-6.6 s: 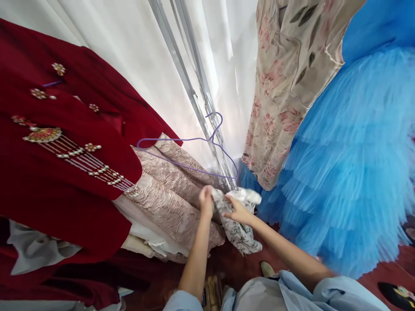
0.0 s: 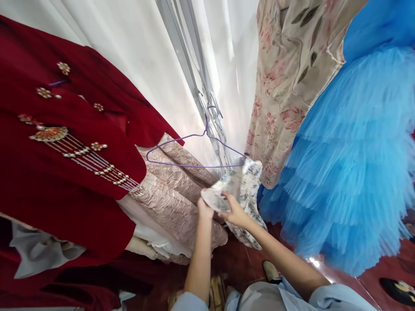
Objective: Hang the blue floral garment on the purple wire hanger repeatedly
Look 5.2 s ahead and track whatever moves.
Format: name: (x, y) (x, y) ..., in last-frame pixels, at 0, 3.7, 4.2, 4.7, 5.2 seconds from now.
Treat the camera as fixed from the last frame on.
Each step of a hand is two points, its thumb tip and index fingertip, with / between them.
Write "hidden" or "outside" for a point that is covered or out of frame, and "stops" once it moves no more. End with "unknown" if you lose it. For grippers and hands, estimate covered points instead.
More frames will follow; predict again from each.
blue floral garment: (240, 194) (224, 188) (221, 182) (227, 187) (242, 191)
right hand: (221, 211)/(222, 198) (235, 213)/(237, 211) (229, 216)/(234, 219) (224, 156)/(231, 161) (230, 147)/(233, 152)

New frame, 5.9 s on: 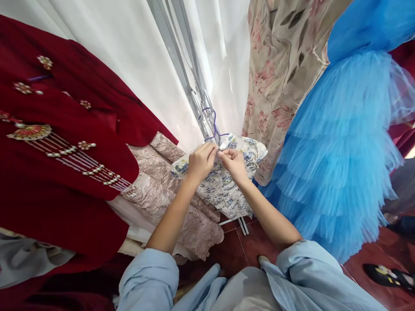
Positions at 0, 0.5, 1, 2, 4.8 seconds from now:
blue floral garment: (224, 183) (219, 184) (211, 192) (265, 200) (188, 205)
left hand: (217, 150)/(218, 152) (196, 140)/(200, 142) (173, 169)/(179, 174) (208, 205)/(214, 207) unknown
right hand: (218, 152)/(223, 158) (215, 171)/(219, 174) (230, 206)/(231, 204) (286, 167)/(288, 170) (263, 273)/(232, 236)

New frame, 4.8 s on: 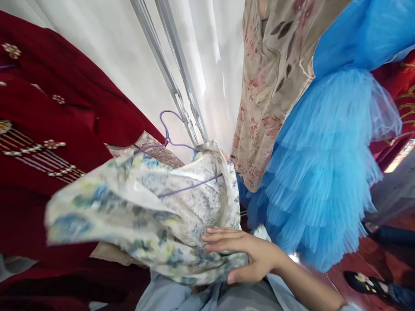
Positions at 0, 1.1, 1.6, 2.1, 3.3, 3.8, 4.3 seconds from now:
blue floral garment: (159, 216) (206, 201) (206, 199) (204, 196) (217, 183) (242, 190) (273, 222)
right hand: (228, 296)/(201, 252) (226, 223)/(226, 225) (213, 180)/(215, 189) (197, 147)/(199, 155) (216, 202)/(217, 194) (239, 232)/(243, 232) (274, 191)/(279, 192)

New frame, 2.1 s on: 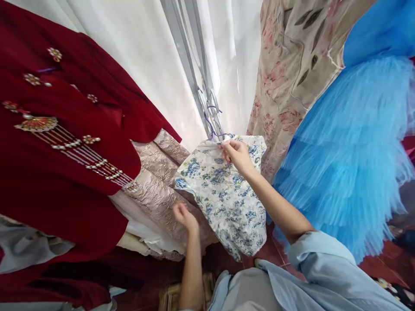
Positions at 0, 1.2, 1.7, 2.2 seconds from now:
blue floral garment: (226, 188) (233, 178) (260, 184) (297, 215)
left hand: (175, 192)/(185, 188) (177, 179)/(185, 171) (256, 204)/(257, 200) (282, 209)/(281, 212)
right hand: (219, 141)/(220, 149) (233, 197)/(233, 189) (260, 225)/(264, 224) (299, 184)/(305, 185)

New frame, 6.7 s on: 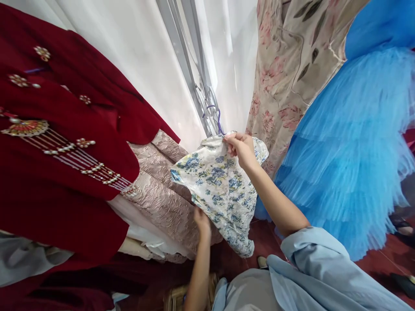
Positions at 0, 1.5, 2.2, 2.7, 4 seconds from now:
blue floral garment: (222, 186) (226, 180) (269, 216) (241, 196) (243, 183)
purple wire hanger: (219, 132) (219, 132) (219, 132) (219, 132) (255, 140)
right hand: (224, 135)/(225, 143) (220, 205)/(223, 192) (272, 182)/(273, 184) (250, 142)/(250, 141) (250, 154)/(247, 160)

